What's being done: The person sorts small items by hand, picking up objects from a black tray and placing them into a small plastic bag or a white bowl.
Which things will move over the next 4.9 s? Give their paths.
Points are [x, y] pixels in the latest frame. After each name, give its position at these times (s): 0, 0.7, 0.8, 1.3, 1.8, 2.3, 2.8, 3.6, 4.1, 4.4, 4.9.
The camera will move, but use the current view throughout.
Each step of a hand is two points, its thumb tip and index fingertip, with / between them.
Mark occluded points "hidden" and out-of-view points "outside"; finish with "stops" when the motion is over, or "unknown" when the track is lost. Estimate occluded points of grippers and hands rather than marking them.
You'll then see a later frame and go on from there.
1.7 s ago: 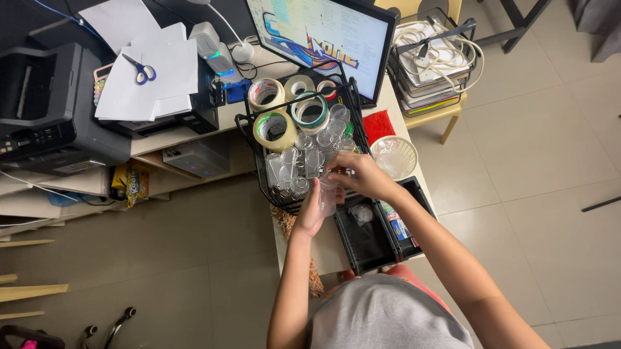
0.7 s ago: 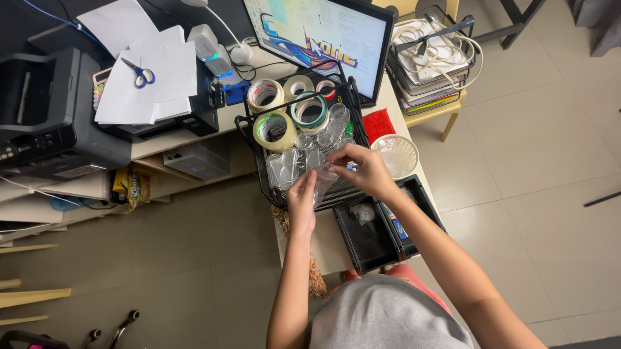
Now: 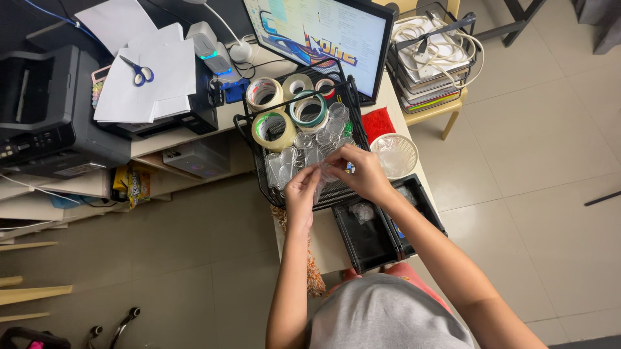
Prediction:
small clear plastic bag: [322, 181] [322, 188] [325, 189] [326, 190] [326, 200] [323, 197] [324, 201] [324, 200] [333, 203] [348, 195] [379, 189]
left hand: [318, 172]/[319, 164] [307, 171]/[317, 168] [318, 176]/[322, 168] [313, 175]/[320, 173] [318, 181]/[325, 176] [323, 185]/[314, 170] [327, 187]/[315, 167] [308, 170]/[317, 154] [314, 171]/[326, 154] [327, 172]/[331, 164] [350, 179]/[348, 176]
right hand: [330, 171]/[330, 161] [336, 169]/[334, 159] [334, 169]/[333, 160] [336, 173]/[337, 163] [337, 181]/[336, 172] [338, 183]/[336, 178] [338, 182]/[324, 174] [333, 170]/[331, 163] [337, 179]/[333, 165] [350, 178]/[352, 171] [376, 176]/[376, 166]

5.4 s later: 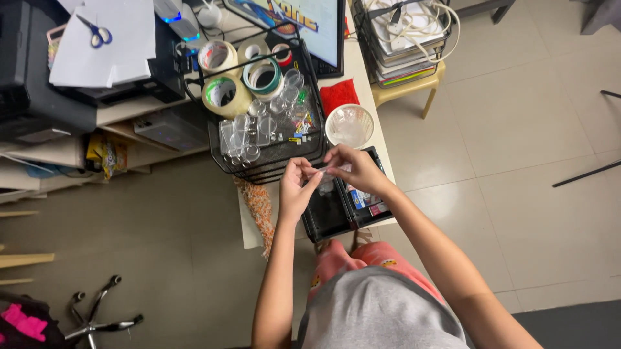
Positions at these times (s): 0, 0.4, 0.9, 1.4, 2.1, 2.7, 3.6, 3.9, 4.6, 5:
small clear plastic bag: [326, 179] [328, 194] [328, 196] [332, 215] stops
small clear plastic bag: hidden hidden hidden hidden [362, 129] [362, 154] [286, 177] [259, 188] [237, 191] [225, 193]
left hand: [320, 174]/[310, 165] [319, 188]/[319, 187] [325, 199]/[318, 192] [331, 170]/[332, 166] [352, 140]/[344, 128] [346, 150]/[348, 149] [282, 187]/[274, 180] [263, 197]/[244, 182] [250, 203]/[225, 183] [237, 198]/[216, 182]
right hand: [330, 172]/[329, 161] [334, 182]/[331, 170] [338, 191]/[334, 180] [353, 140]/[349, 132] [378, 127]/[379, 122] [381, 142]/[376, 144] [293, 183]/[299, 181] [270, 185]/[276, 184] [245, 191]/[248, 184] [245, 156]/[243, 142]

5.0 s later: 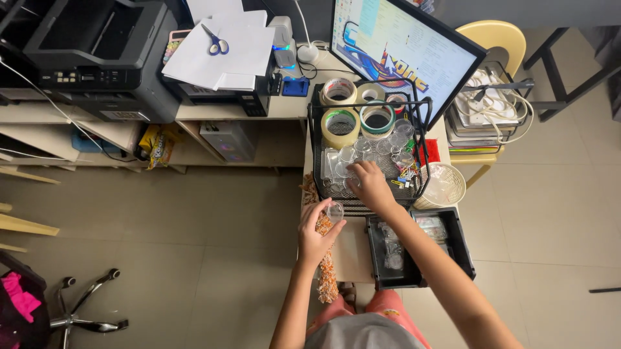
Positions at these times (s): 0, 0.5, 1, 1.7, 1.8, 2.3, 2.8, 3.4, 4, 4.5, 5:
small clear plastic bag: [334, 212] [329, 203] [338, 194] [343, 194] [343, 197] [343, 196] [356, 204] [391, 237] [393, 246] hidden hidden
clear acrylic keychain: [351, 182] [352, 181] [342, 192] [344, 193] [344, 197] hidden hidden hidden hidden hidden hidden
left hand: [343, 221]/[329, 199] [342, 209]/[327, 185] [347, 202]/[334, 179] [352, 201]/[338, 178] [354, 202]/[341, 180] [357, 206]/[341, 178] [346, 202]/[345, 198] [383, 230]/[385, 228] [388, 246]/[389, 240] [432, 212]/[433, 205] [451, 195]/[447, 182]
right hand: [346, 180]/[349, 166] [350, 169]/[354, 161] [345, 190]/[355, 192] [353, 189]/[354, 184] [350, 191]/[352, 187] [353, 198]/[354, 193] [367, 202]/[369, 193] [397, 232]/[404, 224] [401, 242]/[401, 239] [449, 189]/[449, 178] [450, 186]/[450, 185]

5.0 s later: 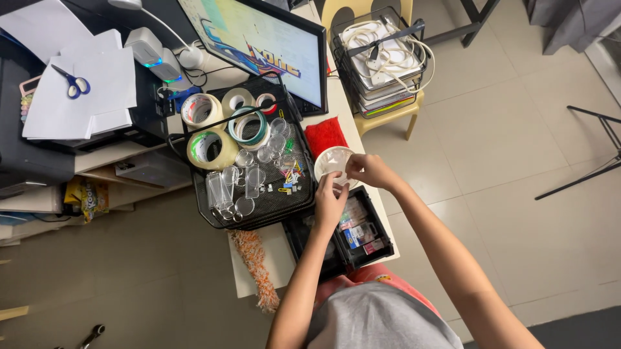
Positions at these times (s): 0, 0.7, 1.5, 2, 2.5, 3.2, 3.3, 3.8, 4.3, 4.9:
small clear plastic bag: [341, 178] [311, 183] [243, 212] [232, 218] [227, 219] [236, 206] [237, 206] [243, 197] [245, 194] [263, 192]
left hand: [348, 185]/[341, 173] [319, 190]/[318, 189] [245, 223]/[230, 208] [245, 225]/[212, 208] [238, 222]/[210, 206] [246, 207]/[214, 190] [247, 205]/[215, 188] [254, 196]/[222, 180] [257, 192]/[227, 176] [253, 191]/[250, 185]
right hand: [351, 172]/[351, 170] [324, 198]/[323, 183] [249, 210]/[255, 208] [238, 211]/[245, 212] [245, 184]/[236, 171] [241, 177]/[243, 169] [241, 180]/[244, 173] [240, 185]/[241, 178] [245, 189]/[251, 181] [266, 188]/[268, 183]

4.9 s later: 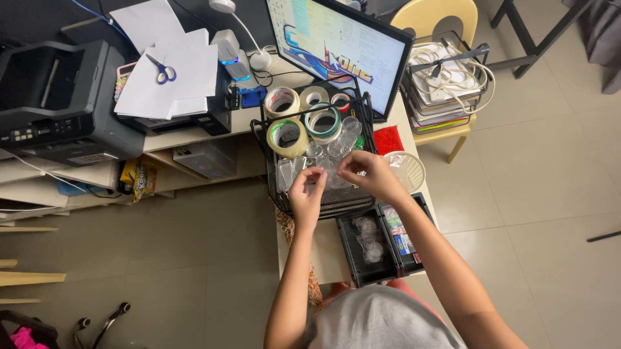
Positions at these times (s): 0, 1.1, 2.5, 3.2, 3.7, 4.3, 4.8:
small clear plastic bag: [333, 179] [377, 242] [376, 245] [376, 245] hidden hidden hidden
small clear plastic bag: hidden hidden [400, 170] [370, 180] [306, 203] [287, 211] [291, 209]
left hand: [325, 176]/[322, 171] [372, 241]/[373, 236] [391, 195]/[390, 189] [361, 197]/[359, 194] [310, 213]/[312, 210] [293, 217]/[275, 199] [300, 213]/[277, 193]
right hand: [341, 174]/[343, 169] [384, 238]/[383, 231] [402, 169]/[403, 165] [400, 171]/[407, 159] [319, 218]/[317, 208] [301, 210]/[303, 209] [304, 205]/[306, 205]

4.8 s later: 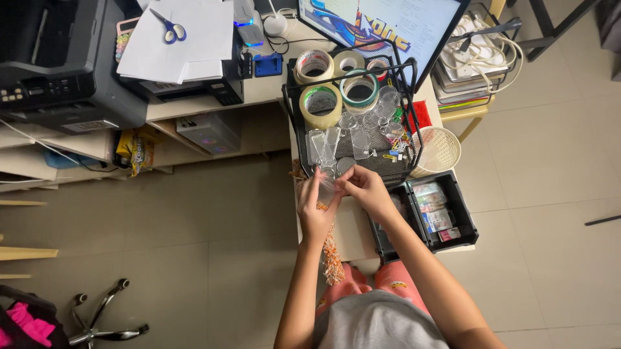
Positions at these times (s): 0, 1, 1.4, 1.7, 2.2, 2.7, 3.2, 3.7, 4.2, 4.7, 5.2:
small clear plastic bag: [328, 185] [328, 172] [328, 171] [332, 168] [331, 164] [330, 163] [348, 176] [393, 203] [444, 198] [431, 193] [439, 200]
clear acrylic keychain: [360, 142] [357, 148] [350, 145] [341, 153] [332, 161] [330, 165] hidden hidden hidden hidden hidden
left hand: [338, 190]/[317, 167] [340, 176]/[323, 150] [338, 171]/[321, 149] [342, 169]/[325, 147] [340, 163]/[325, 140] [341, 161]/[324, 138] [338, 170]/[339, 167] [389, 191]/[386, 189] [434, 196]/[433, 194] [426, 197]/[425, 187] [437, 209]/[436, 190]
right hand: [340, 182]/[341, 182] [352, 140]/[355, 118] [362, 132]/[361, 129] [348, 143]/[350, 134] [340, 147]/[339, 140] [338, 160]/[344, 153] [357, 174]/[361, 161] [397, 195]/[404, 183] [455, 198]/[456, 191] [441, 187]/[443, 187] [445, 199]/[443, 198]

